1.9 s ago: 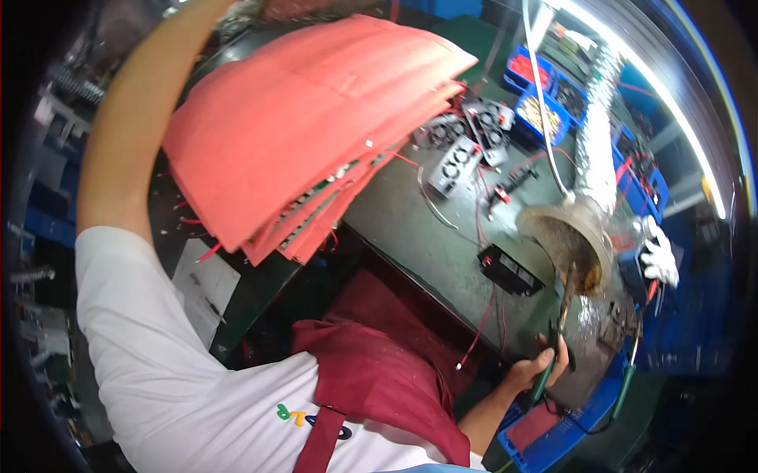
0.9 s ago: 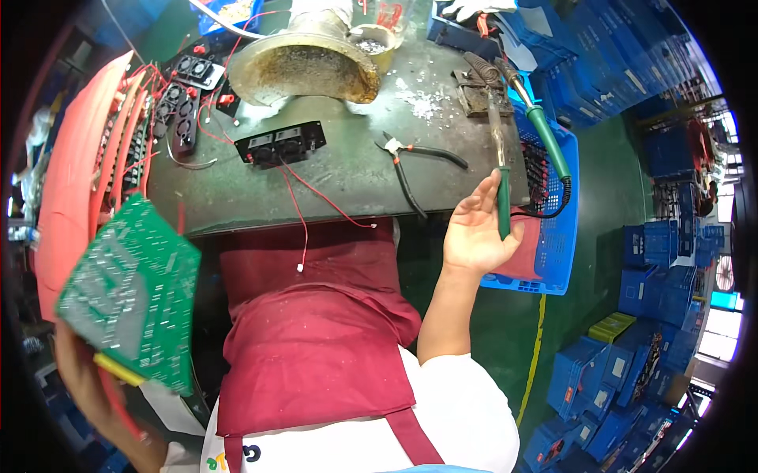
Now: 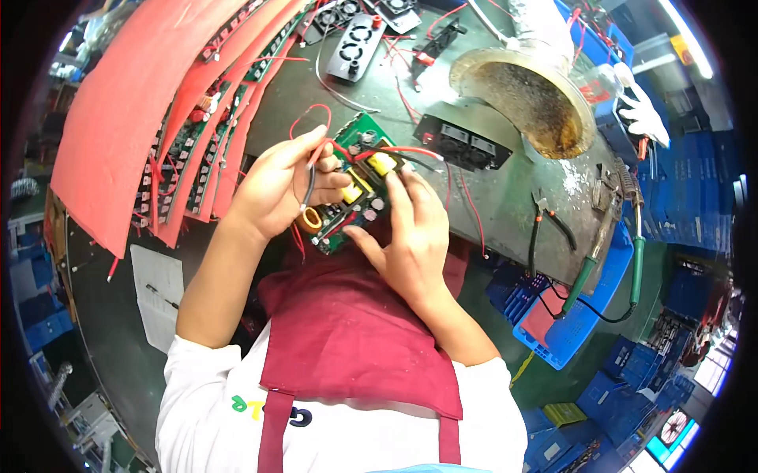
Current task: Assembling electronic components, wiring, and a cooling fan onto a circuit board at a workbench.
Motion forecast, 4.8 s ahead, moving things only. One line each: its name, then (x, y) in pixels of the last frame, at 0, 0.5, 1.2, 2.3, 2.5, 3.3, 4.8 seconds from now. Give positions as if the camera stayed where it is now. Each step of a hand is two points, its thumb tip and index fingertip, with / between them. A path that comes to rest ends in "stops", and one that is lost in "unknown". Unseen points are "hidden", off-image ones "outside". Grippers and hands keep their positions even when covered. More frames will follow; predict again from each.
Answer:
green circuit board with yellow transformers and wires: (353, 189) (322, 173) (332, 171) (329, 166) (330, 169) (330, 164) (298, 161)
left hand: (312, 130)/(320, 154) (281, 149)/(286, 119) (350, 152)/(357, 131) (350, 136)/(378, 115) (362, 132)/(370, 110) (340, 119)/(345, 116) (294, 100)/(308, 102)
right hand: (358, 228)/(395, 175) (343, 207)/(374, 156) (351, 201)/(382, 149) (349, 197)/(379, 146) (348, 197)/(377, 147) (355, 195)/(380, 148) (370, 162)/(361, 133)

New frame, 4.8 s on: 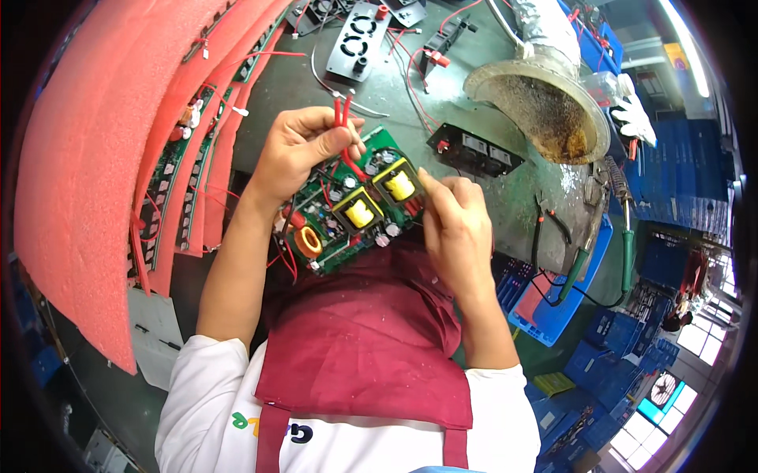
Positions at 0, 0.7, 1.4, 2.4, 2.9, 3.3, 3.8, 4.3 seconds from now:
green circuit board with yellow transformers and wires: (351, 210) (432, 248) (431, 222) (431, 230) stops
left hand: (348, 133)/(359, 133) (393, 186)/(407, 187) (407, 187)/(407, 179) (436, 186)/(433, 171) (456, 171)/(453, 157) (461, 179)/(457, 174) (452, 151)/(448, 156) (455, 154)/(438, 159)
right hand: (431, 207)/(425, 176) (434, 251)/(476, 190) (430, 231)/(470, 173) (434, 236)/(473, 180) (437, 237)/(473, 181) stops

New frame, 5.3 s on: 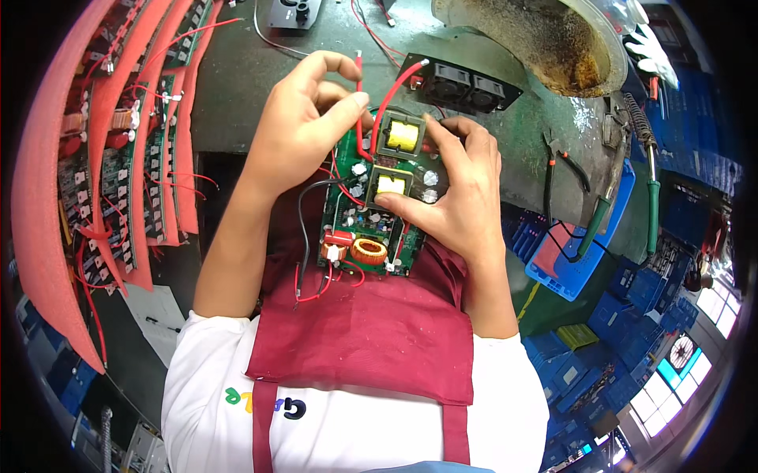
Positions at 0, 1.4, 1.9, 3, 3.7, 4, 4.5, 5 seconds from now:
large green-handled soldering iron: (606, 194) (606, 194) (606, 194) (606, 194) (616, 224) (607, 234) (505, 212) (491, 193)
green circuit board with yellow transformers and wires: (379, 193) (389, 192) (391, 191) (423, 191) (412, 196) (406, 193) (400, 193) (400, 191)
left hand: (362, 101)/(359, 78) (393, 106)/(404, 95) (393, 105)/(405, 89) (421, 108)/(429, 96) (415, 106)/(426, 93) (408, 103)/(418, 90) (408, 102)/(413, 91) (407, 101)/(411, 91)
right hand: (395, 196)/(433, 119) (416, 189)/(461, 125) (400, 184)/(441, 110) (602, 248)/(588, 231) (600, 265)/(589, 259) (611, 282)/(606, 259) (527, 282)/(533, 235) (502, 266)/(514, 222)

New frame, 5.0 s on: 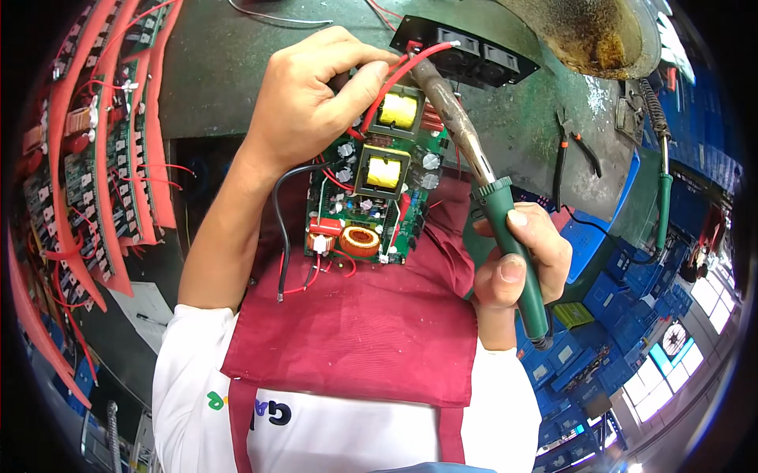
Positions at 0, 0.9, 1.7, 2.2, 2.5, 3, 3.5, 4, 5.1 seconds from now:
right hand: (501, 275)/(517, 218) (517, 268)/(525, 204) (499, 252)/(525, 203) (487, 250)/(500, 212) (485, 251)/(494, 215) (483, 254)/(494, 213) (474, 254)/(491, 209) (477, 255)/(500, 206) (503, 249)/(516, 201)

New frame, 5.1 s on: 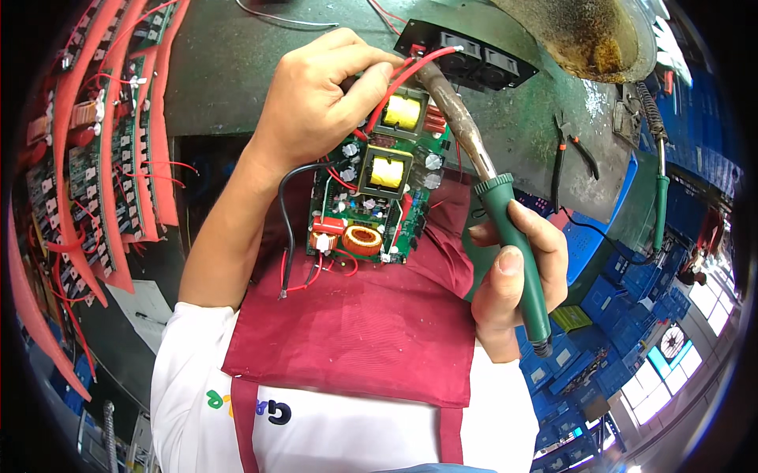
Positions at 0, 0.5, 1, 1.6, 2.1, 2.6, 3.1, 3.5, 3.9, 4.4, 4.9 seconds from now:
large green-handled soldering iron: (491, 184) (484, 182) (485, 187) (489, 190) (577, 189) (553, 59) (552, 55) (548, 64) (546, 85) (547, 92) (549, 90)
green circuit board with yellow transformers and wires: (381, 177) (380, 177) (382, 178) (387, 177) (392, 177) (406, 176) (410, 173) (414, 171) (424, 175) (432, 179) (435, 178)
black panel with two cooling fans: (465, 54) (465, 54) (465, 54) (465, 54) (465, 54) (474, 68) (473, 63) (475, 62) (481, 66) (488, 71) (491, 70)
right hand: (503, 247)/(515, 203) (483, 245)/(504, 204) (482, 250)/(505, 205) (482, 250)/(504, 211) (577, 261)/(596, 208) (498, 89)/(533, 79) (498, 74)/(541, 64) (499, 73)/(540, 64) (511, 77)/(550, 70) (522, 85)/(557, 77) (524, 85)/(560, 76)

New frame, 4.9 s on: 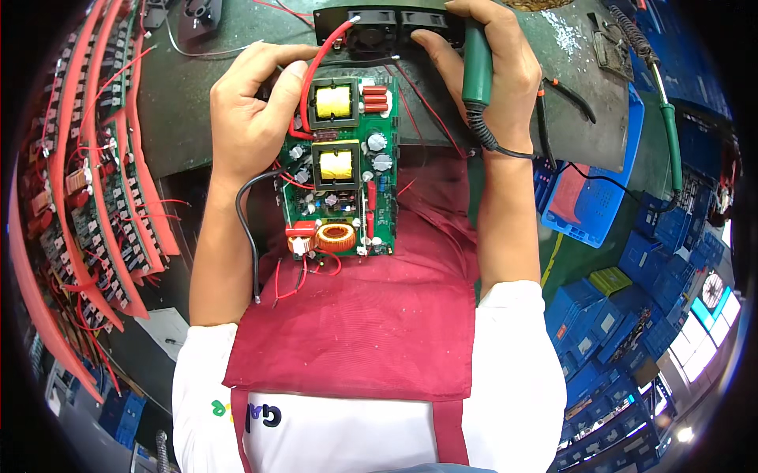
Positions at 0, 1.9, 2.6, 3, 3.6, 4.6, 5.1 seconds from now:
large green-handled soldering iron: (476, 28) (655, 127) stops
black panel with two cooling fans: (390, 30) outside outside outside outside outside outside
black-handled cutting pliers: (553, 95) (571, 94) (442, 12) (433, 6) (429, 5) (400, 12) (423, 21)
left hand: (300, 66)/(312, 53) outside outside outside outside outside outside
right hand: (430, 30)/(461, 1) (567, 113)/(585, 117) (455, 60)/(478, 49) (445, 57)/(467, 45) (440, 61)/(469, 49) (401, 62)/(419, 61) (433, 82)/(447, 75)

